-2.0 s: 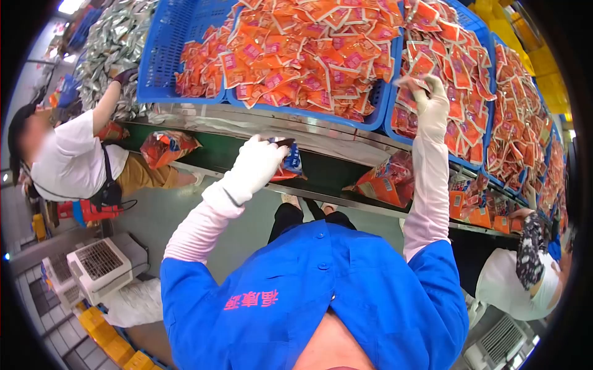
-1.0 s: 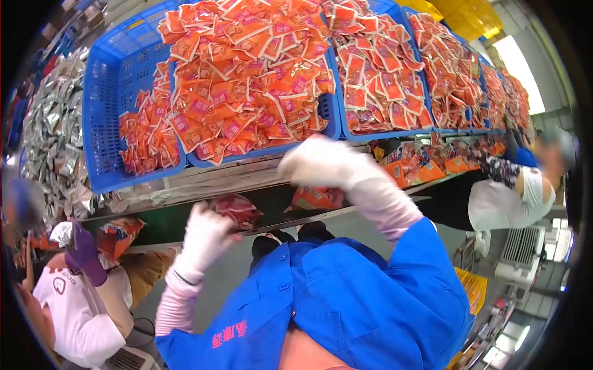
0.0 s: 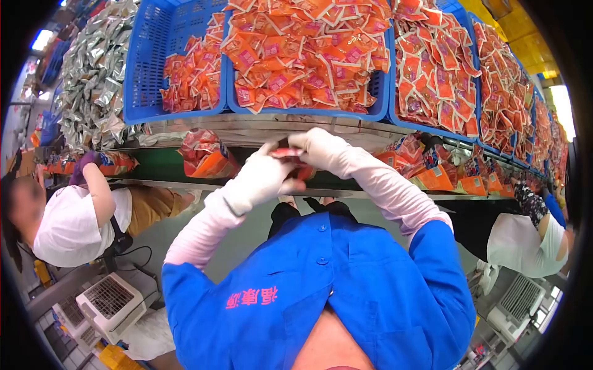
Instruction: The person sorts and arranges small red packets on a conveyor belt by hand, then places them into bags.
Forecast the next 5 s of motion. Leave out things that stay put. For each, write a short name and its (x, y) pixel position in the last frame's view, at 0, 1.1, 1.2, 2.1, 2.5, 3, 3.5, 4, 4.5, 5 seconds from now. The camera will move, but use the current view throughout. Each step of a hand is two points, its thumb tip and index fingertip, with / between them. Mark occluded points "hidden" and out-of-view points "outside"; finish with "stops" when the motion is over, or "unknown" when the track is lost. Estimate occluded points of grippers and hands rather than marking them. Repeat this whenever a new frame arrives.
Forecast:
orange snack bag: (298, 168) (253, 156) (253, 156) (253, 156) (253, 156) (253, 156) (253, 156) hidden hidden hidden
orange snack bag: (346, 153) (346, 153) (346, 153) (264, 154) (211, 156) stops
orange snack bag: hidden (409, 154) (409, 154) (409, 154) (409, 154) (292, 159) (270, 161) (238, 165) stops
orange snack bag: hidden hidden hidden hidden (346, 145) (346, 145) (346, 145) (346, 145) (292, 154) (255, 157)
red white-edged packets: hidden (413, 76) (372, 99) hidden hidden hidden hidden hidden hidden hidden
red white-edged packets: hidden hidden hidden hidden (411, 80) (313, 101) hidden hidden hidden hidden
small orange packet: hidden hidden hidden hidden hidden hidden hidden hidden (247, 78) (263, 143)
left hand: (297, 172)/(293, 164) (243, 86)/(240, 82) (233, 80)/(232, 77) (272, 172)/(268, 171) (353, 91)/(353, 84) (276, 156)/(277, 154) (260, 193)/(258, 190) (258, 86)/(248, 87) (254, 95)/(244, 91) (235, 147)/(244, 139)
right hand: (298, 149)/(295, 148) (401, 96)/(400, 87) (369, 123)/(363, 107) (317, 162)/(312, 159) (403, 91)/(408, 89) (300, 117)/(296, 104) (268, 173)/(269, 171) (399, 108)/(397, 89) (305, 152)/(299, 148) (266, 170)/(265, 167)

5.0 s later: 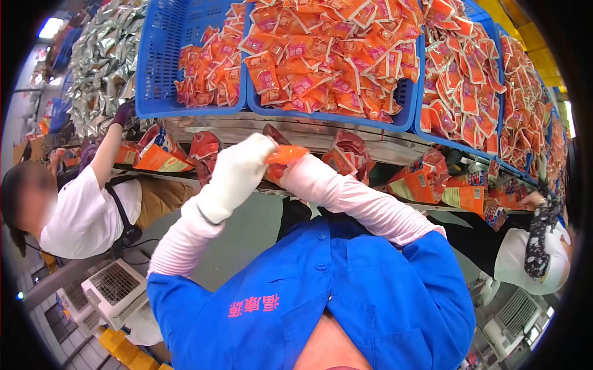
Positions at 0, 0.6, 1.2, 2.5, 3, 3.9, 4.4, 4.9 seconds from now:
orange snack bag: (276, 166) (263, 162) hidden hidden hidden hidden hidden hidden
orange snack bag: hidden hidden (366, 168) (366, 168) (262, 177) (224, 147) (224, 147) hidden
red white-edged packets: hidden hidden hidden (441, 104) (232, 146) hidden hidden hidden
red white-edged packets: hidden hidden hidden hidden hidden (432, 109) (342, 101) (231, 146)
left hand: (256, 156)/(266, 149) (253, 174)/(251, 167) (244, 124)/(252, 117) (302, 83)/(295, 79) (255, 171)/(248, 167) (311, 89)/(302, 83) (270, 156)/(269, 150) (234, 183)/(235, 168)
right hand: (286, 178)/(285, 173) (365, 121)/(364, 110) (419, 74)/(416, 70) (436, 114)/(438, 108) (229, 145)/(232, 143) (420, 114)/(421, 110) (357, 106)/(348, 86) (240, 147)/(232, 137)

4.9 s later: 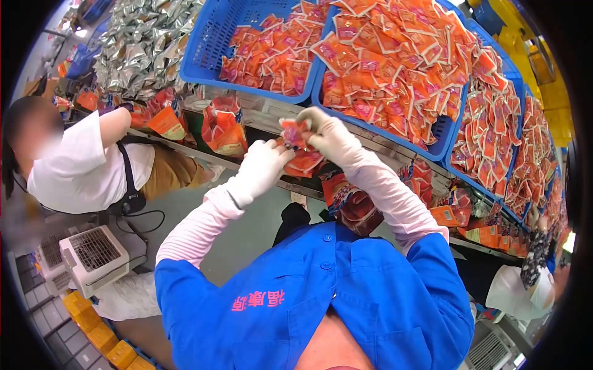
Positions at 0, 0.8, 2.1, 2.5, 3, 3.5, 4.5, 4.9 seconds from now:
orange snack bag: (352, 202) (352, 202) outside (289, 64) stops
orange snack bag: (301, 161) (265, 148) (216, 10) (246, 53) (245, 59) stops
orange snack bag: hidden hidden hidden (348, 159) (326, 159) (352, 160) (348, 133) (348, 133)
orange snack bag: hidden hidden hidden hidden hidden (421, 191) (351, 178) (268, 148)
left hand: (282, 171)/(288, 156) (295, 153)/(300, 145) (207, 19)/(204, 8) (254, 72)/(254, 61) (316, 184)/(316, 183) (320, 173)/(323, 163) (352, 191)/(353, 189) (370, 146)/(367, 135)
right hand: (304, 137)/(299, 124) (316, 147)/(315, 138) (243, 19)/(237, 13) (303, 62)/(294, 57) (326, 178)/(326, 179) (430, 142)/(428, 134) (352, 186)/(350, 185) (442, 147)/(441, 143)

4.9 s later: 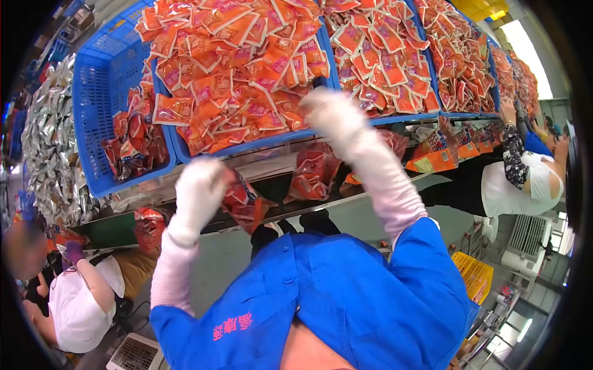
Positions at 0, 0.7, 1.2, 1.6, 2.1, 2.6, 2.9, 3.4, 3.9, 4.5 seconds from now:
orange snack bag: (313, 173) (280, 199) (231, 206) (221, 211) (182, 211) (182, 211) (182, 211) hidden hidden hidden
orange snack bag: hidden (328, 169) (328, 169) (328, 169) (268, 187) (242, 193) (229, 195) (209, 213) stops
red white-edged packets: hidden hidden hidden hidden hidden hidden hidden (362, 80) (293, 112) (220, 175)
left hand: (232, 179)/(224, 170) (271, 203)/(271, 187) (243, 225)/(244, 221) (231, 225)/(230, 223) (187, 152)/(182, 146) (245, 215)/(246, 211) (239, 213)/(238, 210) (190, 131)/(188, 125) (194, 148)/(190, 141) (213, 199)/(208, 178)
right hand: (318, 120)/(316, 115) (305, 124)/(296, 110) (249, 213)/(251, 207) (232, 215)/(233, 210) (278, 170)/(270, 159) (262, 217)/(265, 212) (245, 229)/(241, 227) (368, 98)/(368, 93) (308, 118)/(301, 111) (231, 164)/(220, 159)

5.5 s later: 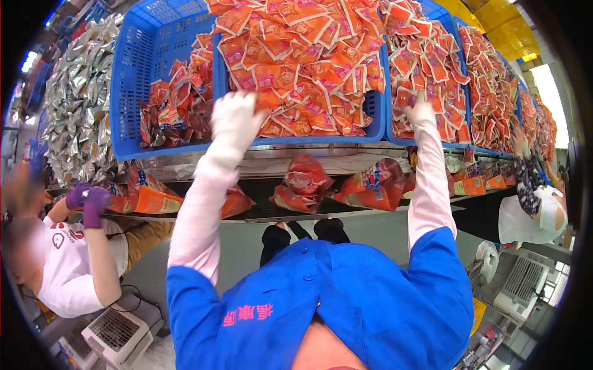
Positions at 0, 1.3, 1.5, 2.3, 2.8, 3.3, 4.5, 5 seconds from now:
orange snack bag: (303, 185) (221, 213) (209, 195) (209, 195) hidden hidden hidden hidden
orange snack bag: (372, 185) (372, 185) (372, 185) (246, 193) (239, 206) (239, 206) hidden hidden
orange snack bag: hidden hidden hidden (359, 184) (359, 184) (286, 197) (165, 192) (165, 192)
orange snack bag: hidden hidden hidden hidden (376, 185) (376, 185) (376, 185) (276, 192)
red white-edged packets: (408, 100) (302, 131) (277, 140) hidden hidden hidden hidden hidden
left hand: (261, 115)/(252, 105) (228, 212)/(222, 208) (239, 133)/(231, 123) (242, 204)/(238, 201) (262, 117)/(254, 108) (283, 201)/(275, 187) (268, 140)/(279, 133) (280, 216)/(272, 206)
right hand: (398, 106)/(411, 90) (237, 203)/(226, 191) (280, 163)/(265, 144) (256, 225)/(253, 221) (389, 126)/(389, 116) (374, 114)/(368, 102) (428, 117)/(426, 111) (283, 202)/(284, 203)

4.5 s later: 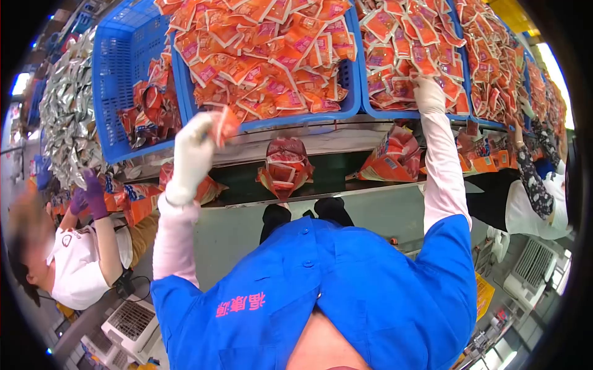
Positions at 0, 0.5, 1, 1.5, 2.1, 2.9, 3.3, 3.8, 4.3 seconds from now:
orange snack bag: (285, 168) (240, 182) (215, 194) (215, 194) (215, 194) (215, 194) hidden hidden hidden
orange snack bag: (389, 157) (389, 157) (389, 157) (389, 157) (276, 173) (212, 189) (182, 194) stops
orange snack bag: hidden hidden hidden hidden hidden (230, 209) (230, 209) (274, 162) (257, 180)
red white-edged packets: hidden hidden hidden (421, 66) (239, 121) (227, 149) (223, 162) hidden hidden
left hand: (217, 132)/(226, 124) (243, 206)/(234, 196) (210, 168)/(201, 156) (226, 97)/(223, 92) (267, 196)/(258, 172) (216, 207)/(216, 204) (200, 165)/(195, 158) (258, 177)/(265, 171) (268, 184)/(270, 179)
right hand: (418, 85)/(415, 79) (245, 191)/(248, 191) (277, 145)/(270, 139) (407, 88)/(405, 83) (258, 114)/(255, 97) (223, 199)/(226, 195) (229, 169)/(215, 155) (285, 195)/(286, 182) (328, 113)/(322, 101)

